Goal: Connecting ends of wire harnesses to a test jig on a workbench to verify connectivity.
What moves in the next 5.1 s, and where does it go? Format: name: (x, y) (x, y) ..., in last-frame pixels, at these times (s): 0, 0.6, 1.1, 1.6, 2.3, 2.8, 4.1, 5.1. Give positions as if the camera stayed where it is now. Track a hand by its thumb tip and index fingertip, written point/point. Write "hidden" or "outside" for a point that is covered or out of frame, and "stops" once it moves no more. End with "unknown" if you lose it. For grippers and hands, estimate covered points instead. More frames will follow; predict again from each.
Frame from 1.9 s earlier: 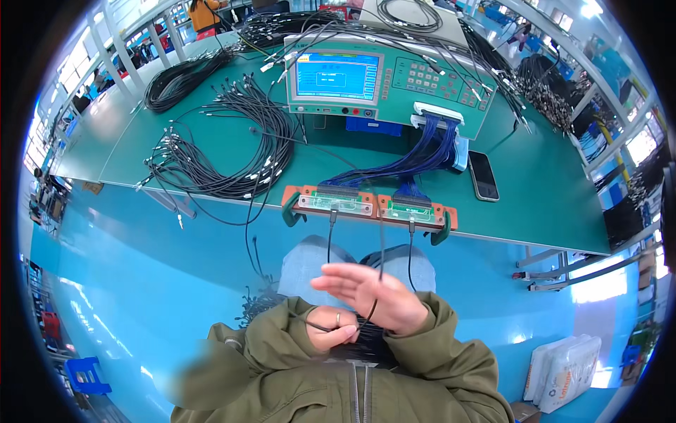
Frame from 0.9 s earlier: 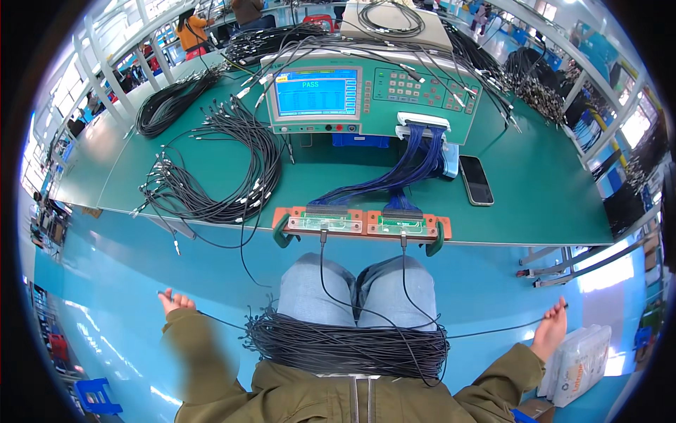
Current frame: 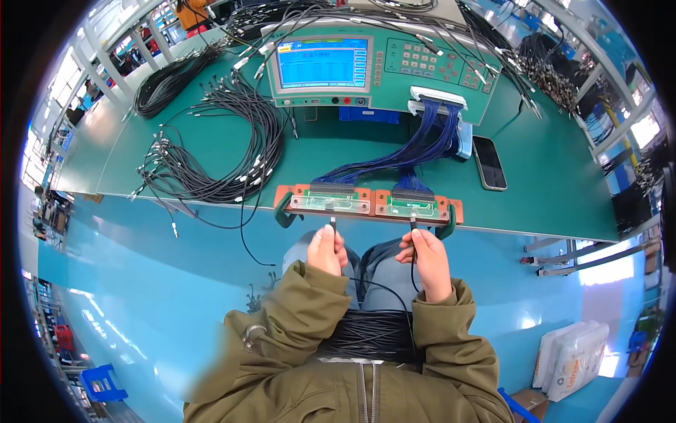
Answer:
black cable with connectors: (393, 293) (393, 293) (394, 292) (393, 294) (466, 348) hidden hidden hidden
black cable with connectors: (413, 279) (409, 275) (414, 276) (415, 278) (367, 364) (367, 364) (367, 364) hidden
black cable with connectors: (242, 211) (242, 211) (242, 211) (242, 211) (242, 211) (240, 218) (334, 357) (410, 281)
left hand: (330, 223)/(338, 234) (332, 228)/(339, 236) (328, 220)/(335, 232) (326, 217)/(332, 230) (240, 302)/(237, 297) (245, 233)/(251, 246) (155, 276)/(158, 269) (336, 225)/(343, 238)
right hand: (416, 232)/(406, 238) (418, 230)/(407, 237) (418, 226)/(406, 234) (418, 228)/(407, 236) (541, 331)/(546, 322) (522, 291)/(532, 276) (569, 309)/(569, 301) (419, 228)/(406, 235)

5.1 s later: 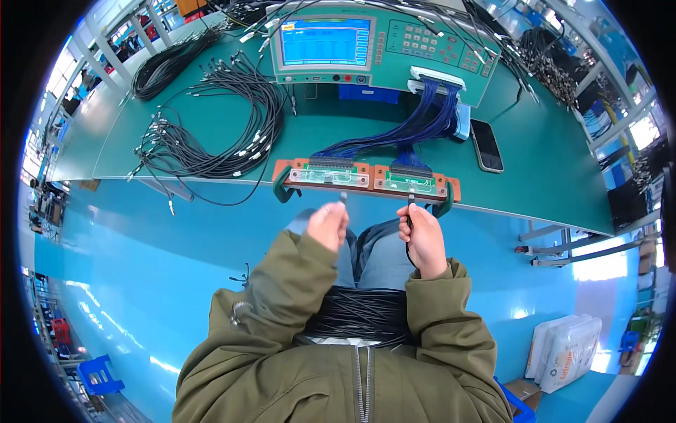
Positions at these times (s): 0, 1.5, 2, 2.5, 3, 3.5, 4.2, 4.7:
black cable with connectors: (408, 252) (409, 242) (421, 251) (350, 333) stops
black cable with connectors: (229, 204) (229, 204) (229, 204) (229, 204) (218, 209) (265, 261) (267, 309) (302, 312)
right hand: (416, 205)/(403, 211) (416, 196)/(403, 204) (429, 208)/(419, 210) (531, 317)/(532, 312) (510, 281)/(512, 274) (471, 269)/(453, 266) (581, 281)/(576, 275) (564, 277)/(560, 272)

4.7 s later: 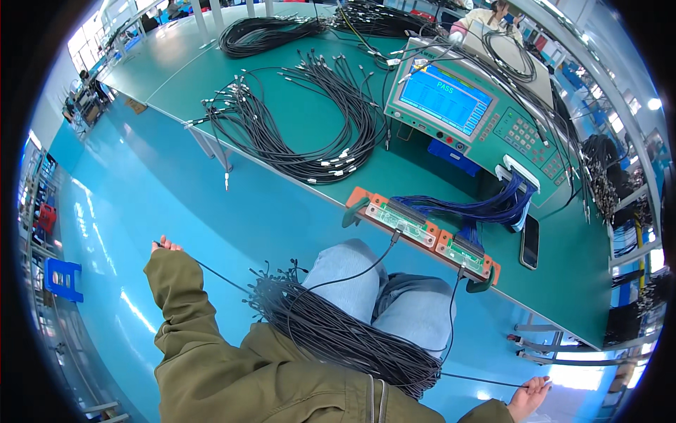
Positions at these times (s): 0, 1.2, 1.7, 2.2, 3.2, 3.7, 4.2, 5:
black cable with connectors: (338, 341) (453, 320) (456, 299) (450, 315) (389, 385) (389, 385) (389, 385) (384, 382)
bundle of black cables: (349, 338) (349, 338) (349, 338) (349, 338) (359, 349) (360, 346) (387, 307) (402, 311)
left hand: (159, 234)/(166, 234) (385, 251)/(386, 262) (385, 236)/(387, 249) (382, 233)/(386, 245) (292, 300)/(299, 281) (283, 328)/(299, 295) (317, 281)/(333, 254) (384, 239)/(390, 247)
right hand: (549, 374)/(548, 368) (458, 276)/(446, 282) (458, 274)/(445, 277) (460, 275)/(447, 277) (456, 360)/(454, 352) (411, 389)/(445, 358) (423, 364)/(459, 328) (440, 307)/(445, 284)

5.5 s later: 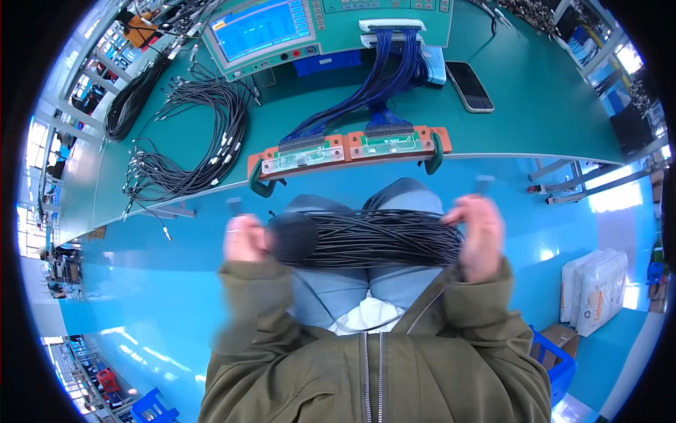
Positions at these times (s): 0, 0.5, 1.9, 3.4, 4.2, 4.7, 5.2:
bundle of black cables: (364, 239) (364, 239) (504, 198) (619, 155) hidden (539, 60) (532, 57)
left hand: (240, 222)/(252, 224) (223, 249)/(211, 243) (442, 263)/(507, 170) unknown
right hand: (474, 208)/(464, 205) (489, 275)/(498, 240) (563, 229)/(591, 199) unknown

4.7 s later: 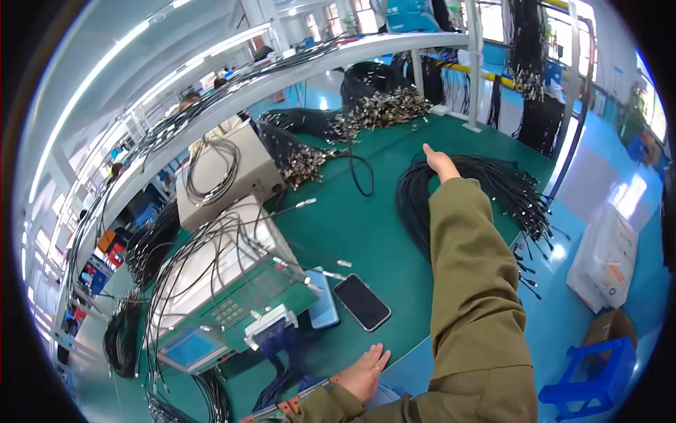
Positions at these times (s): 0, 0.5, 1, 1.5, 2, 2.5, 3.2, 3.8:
left hand: (375, 374)/(387, 353) (376, 368)/(387, 348) outside outside outside outside outside outside
right hand: (422, 141)/(427, 153) outside/(476, 412) outside outside outside outside (498, 317)/(487, 316) (345, 400)/(344, 408)

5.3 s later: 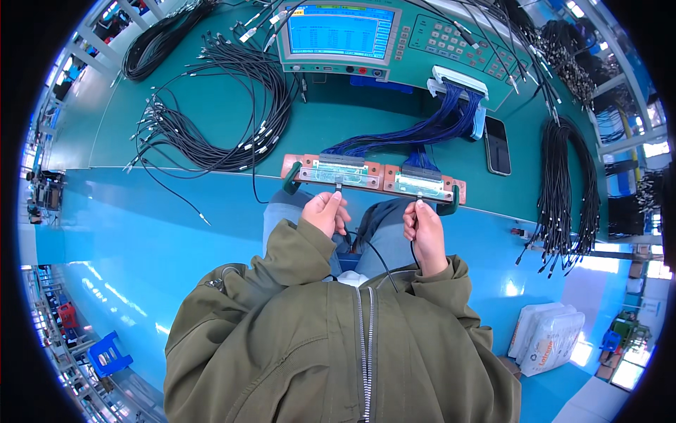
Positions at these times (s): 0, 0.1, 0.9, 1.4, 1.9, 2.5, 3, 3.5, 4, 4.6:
black cable with connectors: hidden hidden hidden hidden hidden (234, 167) (295, 267) (310, 299) (339, 309) (409, 264)
left hand: (336, 195)/(342, 203) (335, 194)/(341, 202) (337, 207)/(340, 206) (321, 191)/(331, 199) (197, 170)/(214, 179) (194, 156)/(204, 169) (309, 268)/(325, 265) (126, 256)/(127, 251) (199, 204)/(206, 201) (334, 185)/(341, 194)
right hand: (420, 204)/(411, 212) (420, 204)/(410, 212) (432, 207)/(416, 212) (433, 214)/(421, 216) (440, 215)/(429, 216) (463, 219)/(453, 217) (408, 200)/(369, 203) (572, 270)/(569, 268) (512, 246)/(509, 239) (415, 216)/(404, 220)

